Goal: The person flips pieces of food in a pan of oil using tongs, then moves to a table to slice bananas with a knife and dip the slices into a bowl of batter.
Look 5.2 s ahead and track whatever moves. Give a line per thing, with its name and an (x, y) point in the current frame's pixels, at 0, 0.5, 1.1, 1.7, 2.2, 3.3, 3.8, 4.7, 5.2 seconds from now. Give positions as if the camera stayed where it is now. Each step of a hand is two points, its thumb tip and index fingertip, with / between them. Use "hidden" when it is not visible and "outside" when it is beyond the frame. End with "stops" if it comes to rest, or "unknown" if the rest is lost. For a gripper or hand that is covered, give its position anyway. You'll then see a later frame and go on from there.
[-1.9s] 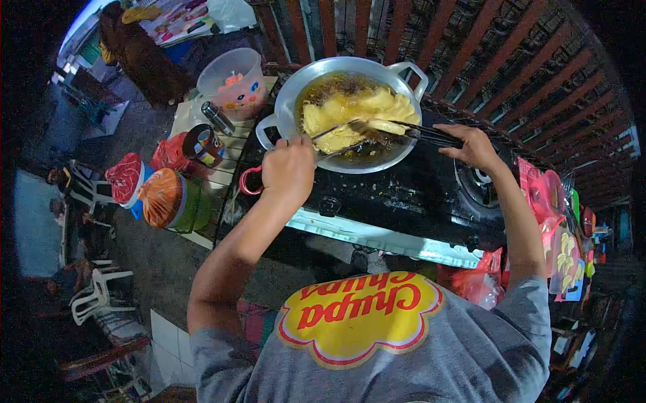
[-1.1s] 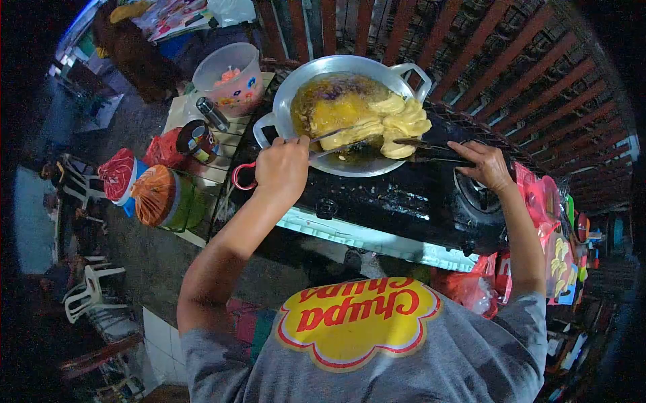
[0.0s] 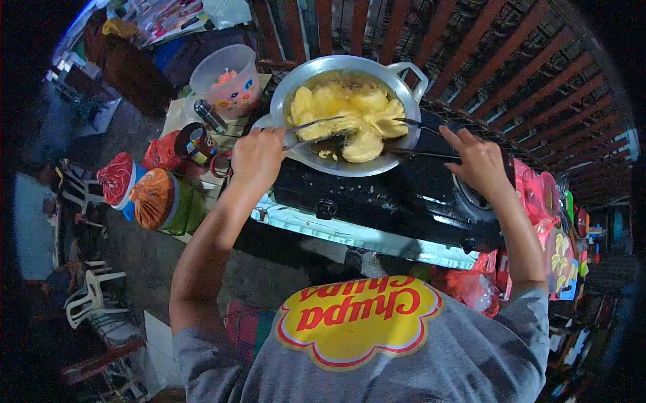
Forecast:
metal tongs with red ring: (289, 139) (267, 134) (305, 168) (289, 162) (286, 159) (266, 169) (302, 136) (312, 132) (307, 134)
black tongs: (434, 141) (425, 126) (426, 150) (423, 146) (410, 145) (423, 129) (423, 135) (414, 133) (423, 128)
left hand: (284, 154)/(280, 132) (267, 153)/(255, 121) (299, 185)/(295, 158) (283, 178)/(280, 157) (281, 173)/(276, 153) (259, 184)/(257, 160) (288, 141)/(288, 134) (304, 143)/(301, 126) (302, 144)/(297, 130)
right hand: (451, 166)/(443, 127) (442, 145)/(432, 115) (437, 168)/(436, 140) (433, 162)/(430, 137) (420, 163)/(420, 133) (444, 147)/(439, 124) (443, 154)/(436, 127) (433, 152)/(428, 124) (443, 146)/(437, 120)

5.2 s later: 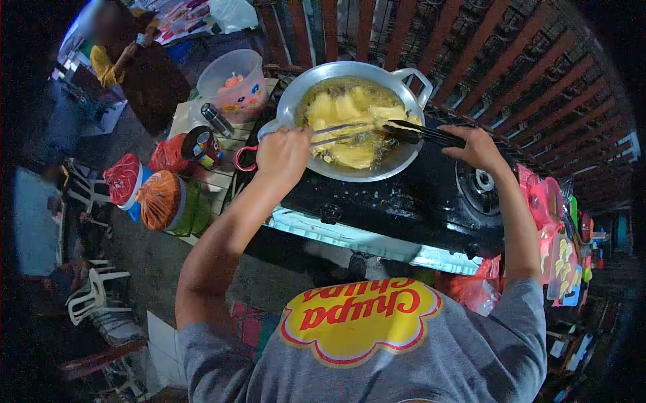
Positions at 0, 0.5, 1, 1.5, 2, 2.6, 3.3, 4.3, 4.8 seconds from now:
metal tongs with red ring: (312, 139) (308, 138) (305, 139) (320, 141) (310, 143) (306, 142) (304, 139) (257, 162) (261, 185)
black tongs: (426, 134) (428, 130) (430, 130) (428, 135) (432, 133) (436, 133) (421, 164) (422, 160) (395, 149)
left hand: (307, 149)/(302, 135) (302, 153)/(301, 135) (301, 153)/(300, 133) (313, 151)/(312, 134) (306, 153)/(306, 137) (301, 153)/(299, 140) (296, 145)/(296, 138) (254, 185)/(242, 153) (260, 204)/(253, 169)
right hand: (446, 152)/(440, 126) (450, 149)/(444, 125) (451, 149)/(445, 126) (450, 155)/(445, 130) (454, 152)/(449, 130) (459, 152)/(451, 127) (442, 182)/(430, 153) (445, 181)/(442, 147) (415, 168)/(400, 136)

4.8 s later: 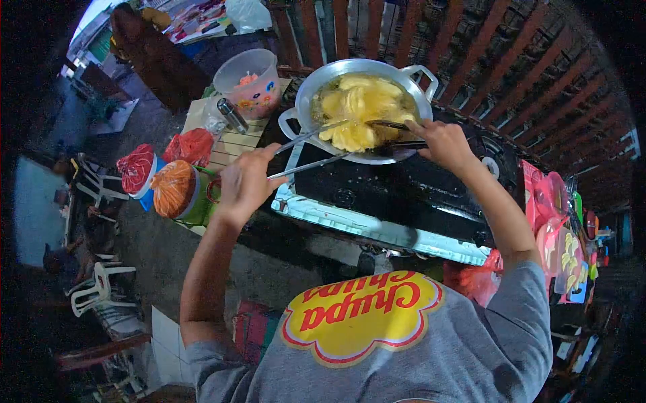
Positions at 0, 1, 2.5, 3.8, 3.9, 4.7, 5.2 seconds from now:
metal tongs with red ring: (283, 161) (279, 154) (299, 143) (309, 135) (305, 136) (285, 139) (280, 144)
black tongs: (406, 135) (405, 128) (422, 129) (416, 141) (417, 140) (425, 125) (400, 119)
left hand: (281, 179)/(276, 146) (269, 165)/(268, 148) (296, 153)/(293, 142) (307, 148)/(306, 130) (301, 148)/(300, 130) (279, 151)/(276, 130) (273, 157)/(268, 135)
right hand: (425, 153)/(410, 123) (428, 141)/(415, 116) (440, 146)/(432, 121) (435, 158)/(426, 130) (437, 155)/(424, 130) (443, 145)/(437, 115) (415, 135)/(408, 111)

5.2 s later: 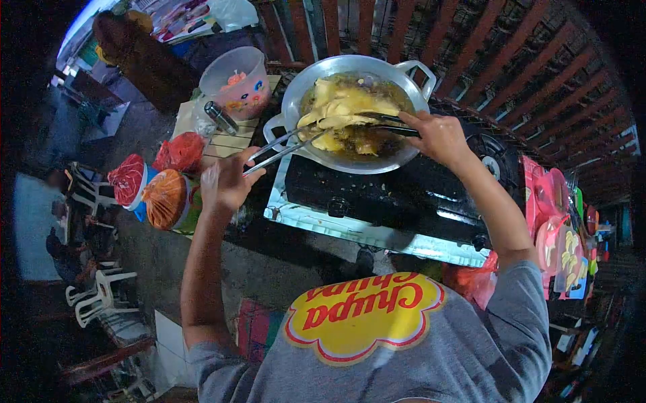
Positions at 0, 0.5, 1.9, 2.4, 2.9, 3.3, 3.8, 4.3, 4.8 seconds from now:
metal tongs with red ring: (265, 157) (288, 159) (274, 158) (287, 151) (294, 152) (289, 148) (285, 137) (322, 150) (301, 152)
black tongs: (395, 123) (402, 137) (420, 130) (415, 137) (416, 142) (424, 147) (429, 128) (423, 135) (424, 134)
clump of battered banana fritters: (345, 112) (360, 120) (366, 117) (360, 119) (362, 117) (361, 118) (362, 116) (361, 111) (359, 108)
left hand: (259, 172)/(252, 148) (285, 174)/(279, 144) (261, 173)/(259, 150) (280, 162)/(283, 130) (292, 167)/(288, 144) (285, 162)/(284, 139) (277, 153)/(277, 129) (314, 168)/(315, 139) (294, 167)/(295, 139)
right hand: (412, 140)/(404, 114) (419, 154)/(411, 128) (440, 149)/(431, 124) (435, 155)/(428, 130) (434, 164)/(430, 137) (444, 174)/(444, 135) (446, 149)/(440, 121) (445, 158)/(437, 130) (441, 159)/(434, 125)

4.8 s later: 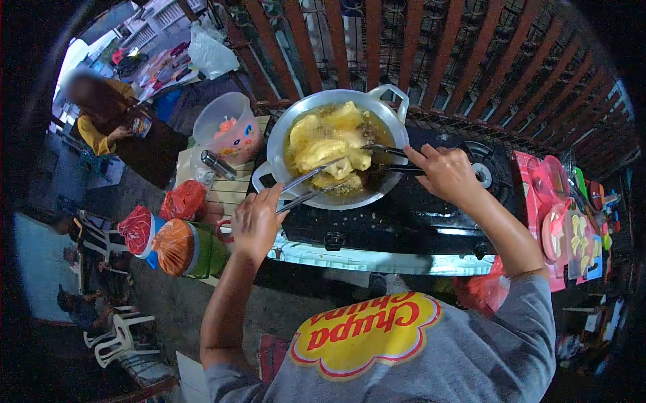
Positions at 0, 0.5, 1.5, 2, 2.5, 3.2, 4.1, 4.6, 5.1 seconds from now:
metal tongs with red ring: (286, 197) (277, 201) (276, 195) (273, 196) (269, 199) (266, 206) (262, 218) (277, 209) (271, 209)
black tongs: (400, 160) (389, 160) (396, 152) (396, 151) (392, 156) (391, 153) (395, 158) (397, 162) (416, 158)
clump of battered banana fritters: (332, 148) (324, 148) (323, 152) (324, 155) (323, 156) (324, 158) stops
left hand: (282, 212)/(279, 187) (273, 217)/(267, 191) (271, 212)/(264, 193) (269, 213)/(263, 196) (265, 215)/(257, 196) (259, 223)/(252, 204) (261, 233)/(251, 210) (279, 224)/(271, 202) (267, 223)/(260, 210)
right hand: (421, 180)/(408, 149) (417, 175)/(400, 147) (415, 167)/(406, 142) (414, 168)/(406, 141) (408, 169)/(396, 144) (414, 164)/(403, 143) (418, 171)/(410, 150) (417, 175)/(408, 152) (437, 173)/(427, 147)

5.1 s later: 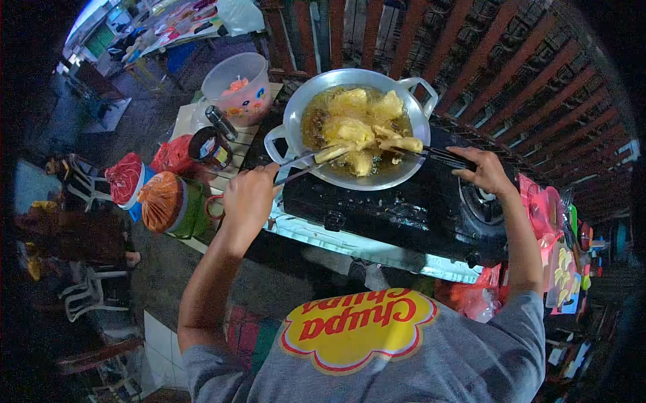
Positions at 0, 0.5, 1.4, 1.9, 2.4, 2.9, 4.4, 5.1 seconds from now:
metal tongs with red ring: (283, 174) (282, 175) (296, 191) (326, 184) (305, 185) (288, 189) (278, 172) (277, 152)
black tongs: (438, 155) (428, 172) (423, 141) (434, 146) (434, 144) (424, 144) (397, 111) (383, 120)
clump of battered banana fritters: (355, 133) (358, 133) (354, 132) (355, 130) (352, 129) (347, 130) (341, 127) (336, 124)
left hand: (275, 189)/(270, 174) (278, 191)/(273, 168) (301, 211)/(291, 174) (324, 198)/(320, 173) (297, 200)/(296, 178) (281, 203)/(280, 182) (278, 191)/(265, 164) (270, 165)/(265, 153)
right hand: (456, 175)/(451, 147) (449, 190)/(437, 163) (451, 154)/(430, 128) (456, 160)/(443, 133) (452, 158)/(434, 131) (445, 157)/(429, 132) (420, 131)/(407, 96) (406, 139)/(389, 107)

